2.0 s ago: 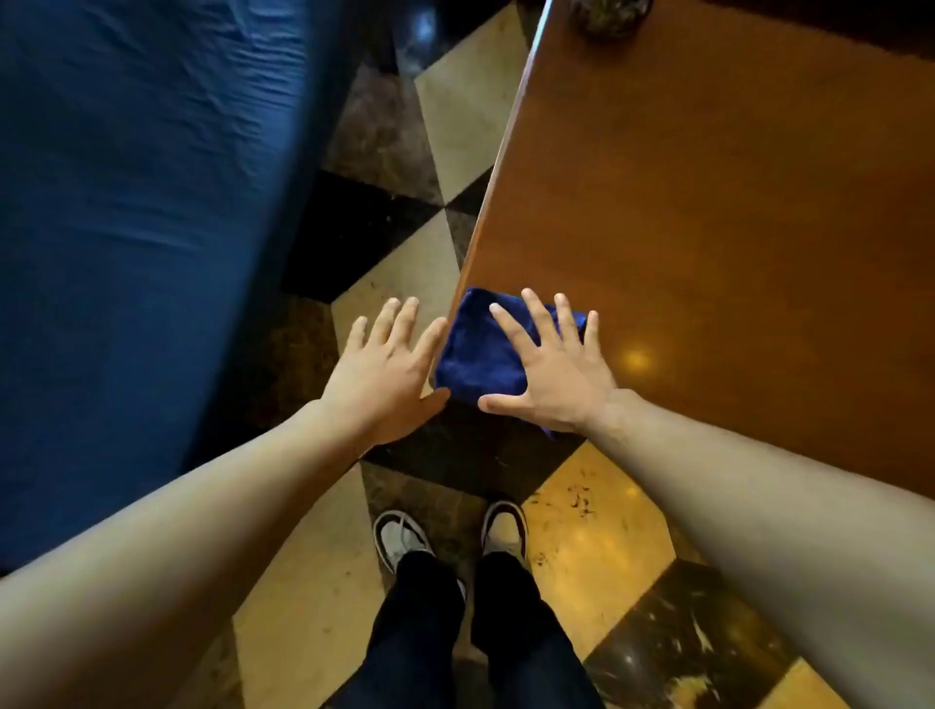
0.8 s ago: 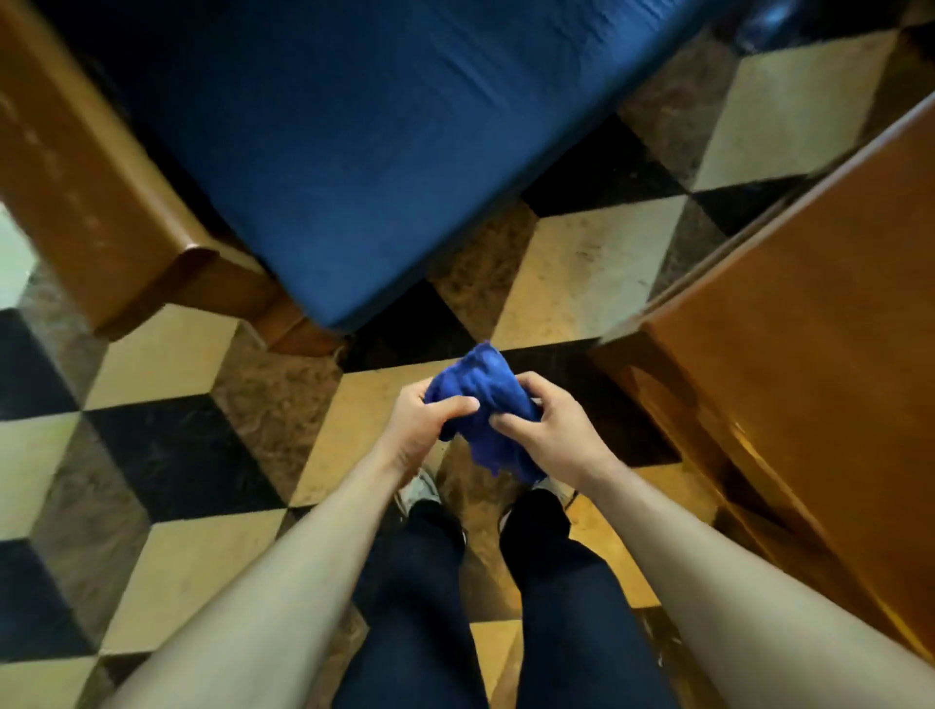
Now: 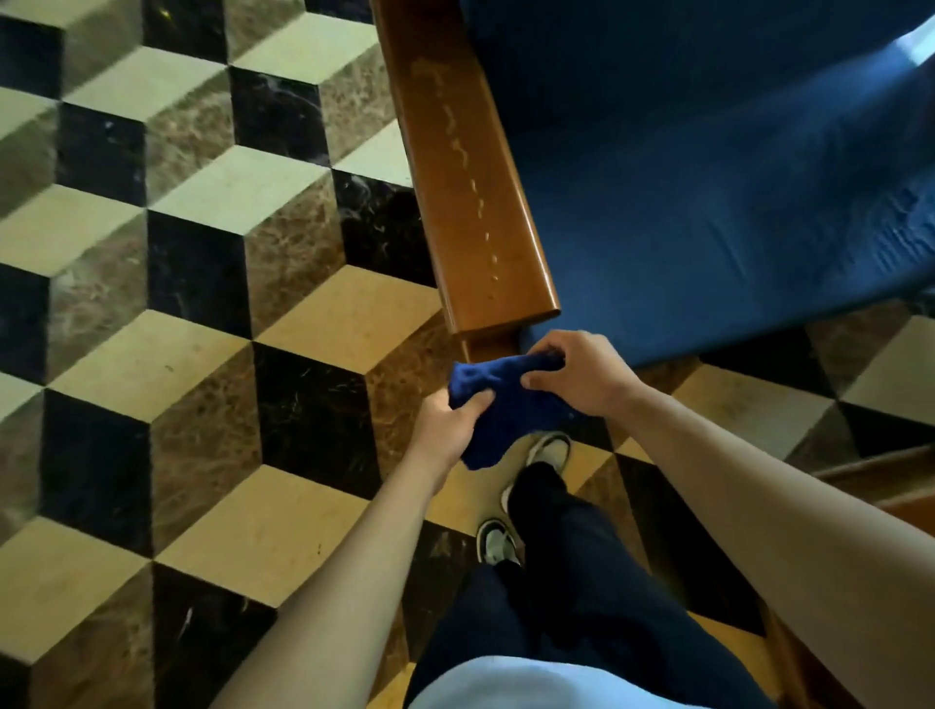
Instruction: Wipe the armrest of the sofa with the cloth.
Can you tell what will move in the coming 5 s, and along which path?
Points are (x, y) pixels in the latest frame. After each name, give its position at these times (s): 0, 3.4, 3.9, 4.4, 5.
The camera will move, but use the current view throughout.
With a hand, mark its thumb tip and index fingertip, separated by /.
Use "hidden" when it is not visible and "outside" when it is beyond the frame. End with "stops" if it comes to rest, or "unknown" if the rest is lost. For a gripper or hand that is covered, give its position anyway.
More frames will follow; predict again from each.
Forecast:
blue cloth: (504, 402) (531, 262) (505, 246) (477, 229) (504, 111)
right hand: (522, 377)/(527, 362) (516, 250)/(545, 260) unknown

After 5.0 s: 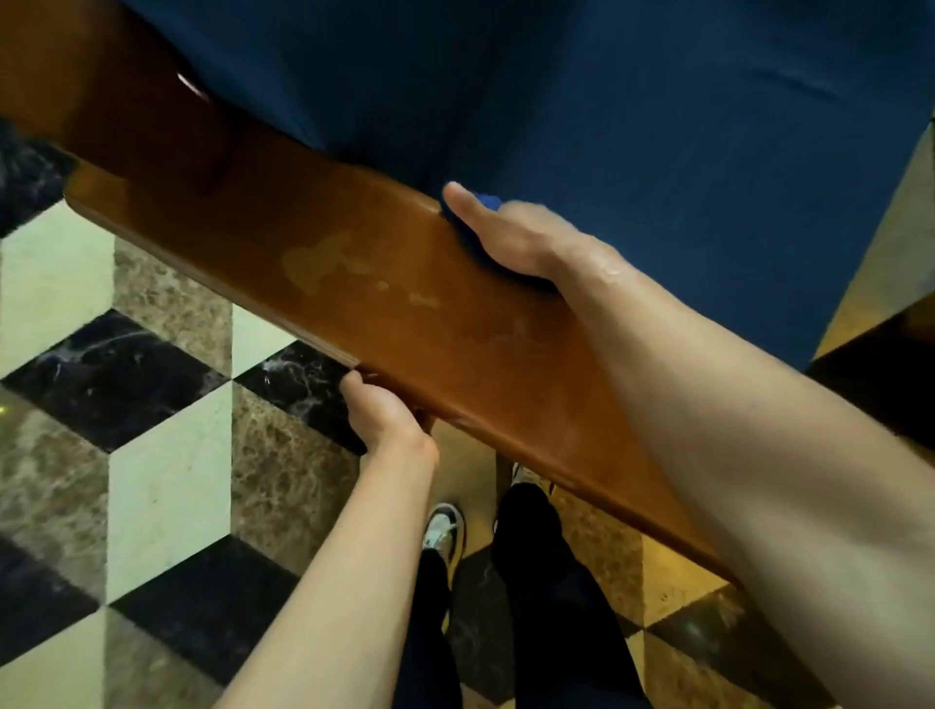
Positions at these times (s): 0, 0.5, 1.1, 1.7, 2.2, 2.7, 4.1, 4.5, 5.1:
blue cloth: (479, 219) (522, 393) (512, 262) (434, 196) (384, 237) (263, 202) (312, 315) (563, 423) (755, 546)
left hand: (355, 368)/(382, 356) (347, 373)/(382, 382) (256, 292)/(259, 302) (229, 268)/(256, 218) (230, 269)/(257, 219) (171, 254)/(191, 230) (241, 267)/(246, 253) (491, 416)/(493, 372) (651, 573)/(708, 522)
right hand: (448, 189)/(462, 228) (466, 454)/(507, 386) (455, 271)/(524, 250) (406, 175)/(441, 217) (336, 276)/(382, 230) (220, 249)/(259, 181) (350, 349)/(299, 301) (598, 459)/(594, 411) (737, 617)/(809, 573)

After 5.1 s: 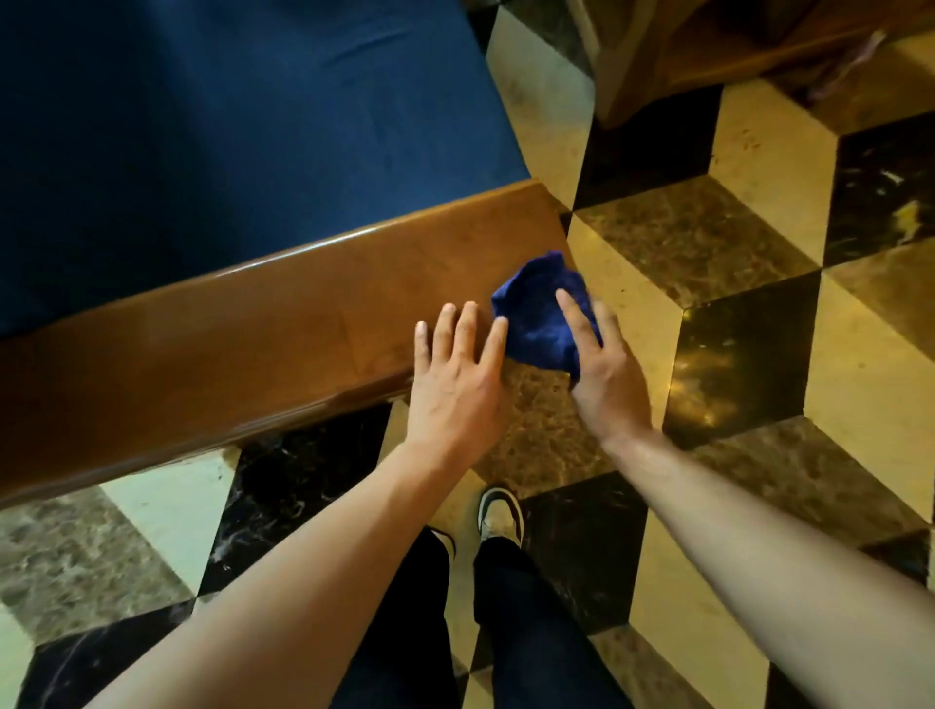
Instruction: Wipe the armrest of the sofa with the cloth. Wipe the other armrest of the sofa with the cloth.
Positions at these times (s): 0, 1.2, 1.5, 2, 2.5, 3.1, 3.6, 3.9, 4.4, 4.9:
blue cloth: (541, 313) outside outside outside outside outside outside outside outside outside
left hand: (491, 387)/(491, 323) outside outside outside outside outside outside outside outside outside
right hand: (581, 365)/(569, 296) outside outside outside outside outside outside outside outside outside

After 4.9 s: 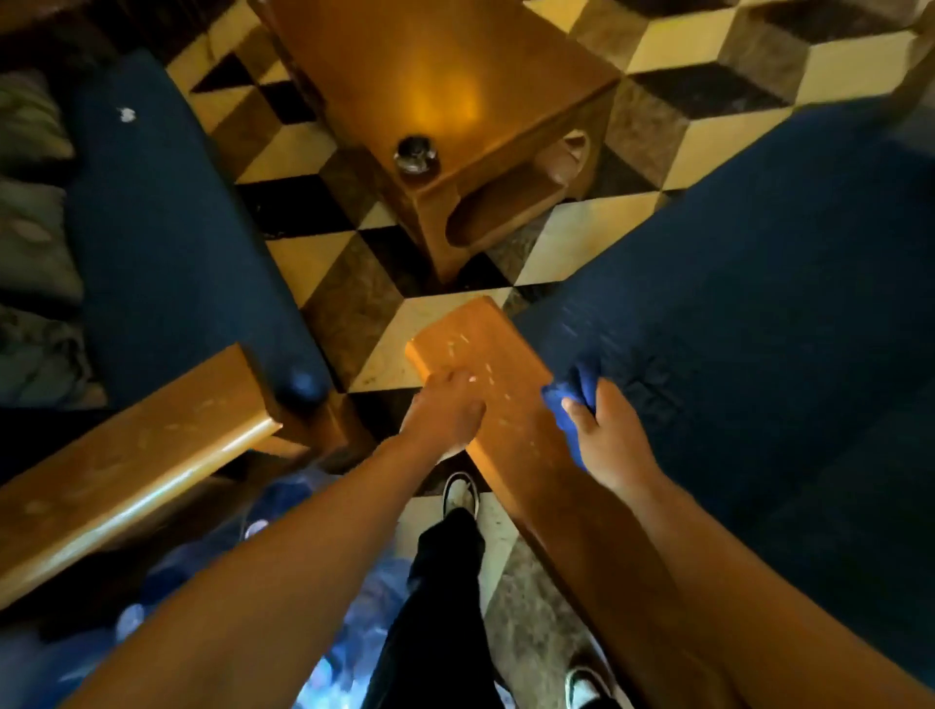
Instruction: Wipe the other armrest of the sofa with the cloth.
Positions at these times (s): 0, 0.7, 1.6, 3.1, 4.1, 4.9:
blue cloth: (573, 402) (472, 305) (448, 381) (504, 361) (558, 405) (608, 425)
left hand: (478, 400)/(469, 374) (434, 308)/(446, 327) (385, 332)/(410, 347) (453, 322)/(442, 339) (515, 359)/(526, 342) (556, 409)/(564, 392)
right hand: (569, 403)/(575, 403) (465, 288)/(476, 310) (438, 424)/(435, 424) (455, 389)/(476, 362) (506, 418)/(532, 397) (600, 419)/(602, 440)

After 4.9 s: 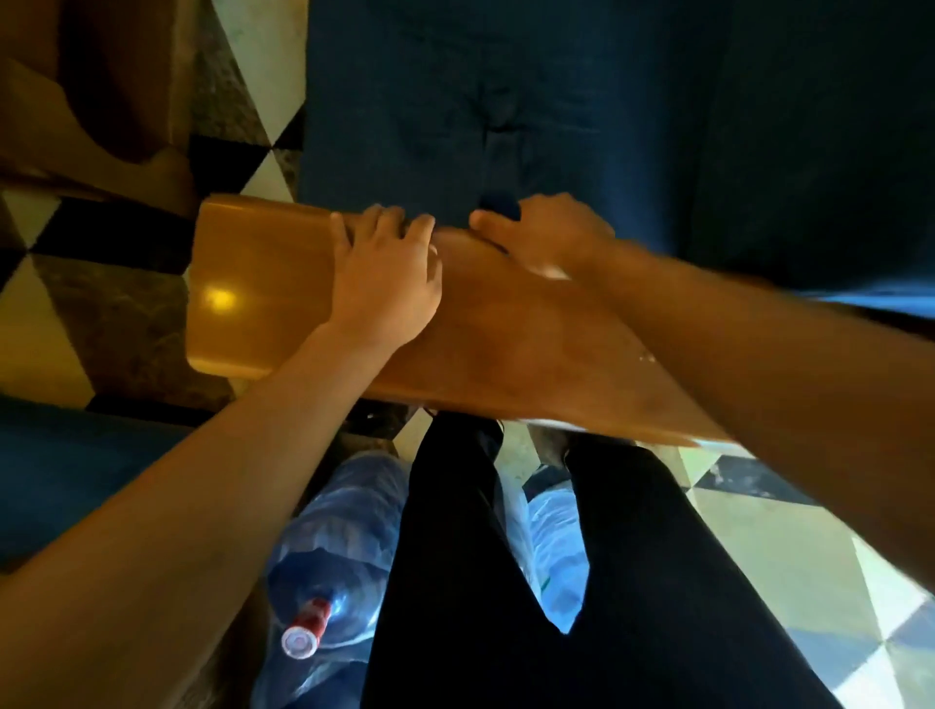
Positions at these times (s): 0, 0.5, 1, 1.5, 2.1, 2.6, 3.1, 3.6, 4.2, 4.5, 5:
blue cloth: (501, 213) (544, 398) (619, 249) (810, 386) (929, 461) (642, 401) (367, 356) (255, 577) outside outside (53, 646)
left hand: (431, 254)/(421, 222) (542, 252)/(532, 234) (610, 228)/(576, 227) (765, 319)/(761, 267) (706, 311)/(724, 276) (527, 284)/(529, 248) (335, 344)/(377, 350) (167, 626)/(167, 608) outside outside (124, 684)/(184, 661)
right hand: (487, 216)/(508, 236) (550, 453)/(534, 394) (599, 262)/(629, 239) (781, 404)/(844, 410) (881, 437)/(906, 462) (562, 388)/(611, 430) (366, 414)/(360, 385) (237, 569)/(174, 463) outside outside (39, 649)/(12, 657)

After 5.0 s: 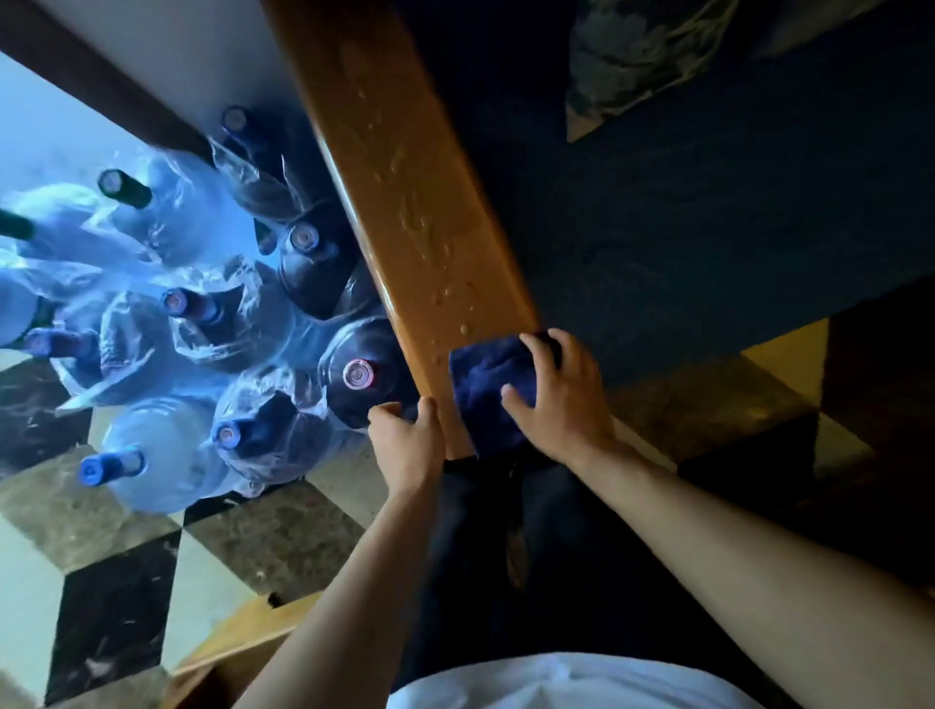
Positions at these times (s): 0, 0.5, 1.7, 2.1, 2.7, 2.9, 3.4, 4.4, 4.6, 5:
blue cloth: (497, 387) (532, 331) (444, 352) (488, 298) (454, 210) (433, 259) (445, 246) (437, 252) (405, 266) (423, 266)
left hand: (428, 397)/(406, 406) (412, 375)/(434, 388) (384, 346)/(413, 356) (376, 325)/(397, 336) (367, 309)/(392, 318) (364, 299)/(398, 311) (362, 312)/(394, 320) (350, 298)/(386, 309) (340, 305)/(379, 314) (365, 313)/(403, 326)
right hand: (500, 395)/(528, 344) (518, 315)/(536, 306) (420, 397)/(439, 334) (461, 302)/(515, 252) (446, 207)/(465, 172) (423, 288)/(431, 230) (444, 239)/(451, 179) (432, 284)/(413, 228) (404, 327)/(380, 266) (425, 301)/(406, 244)

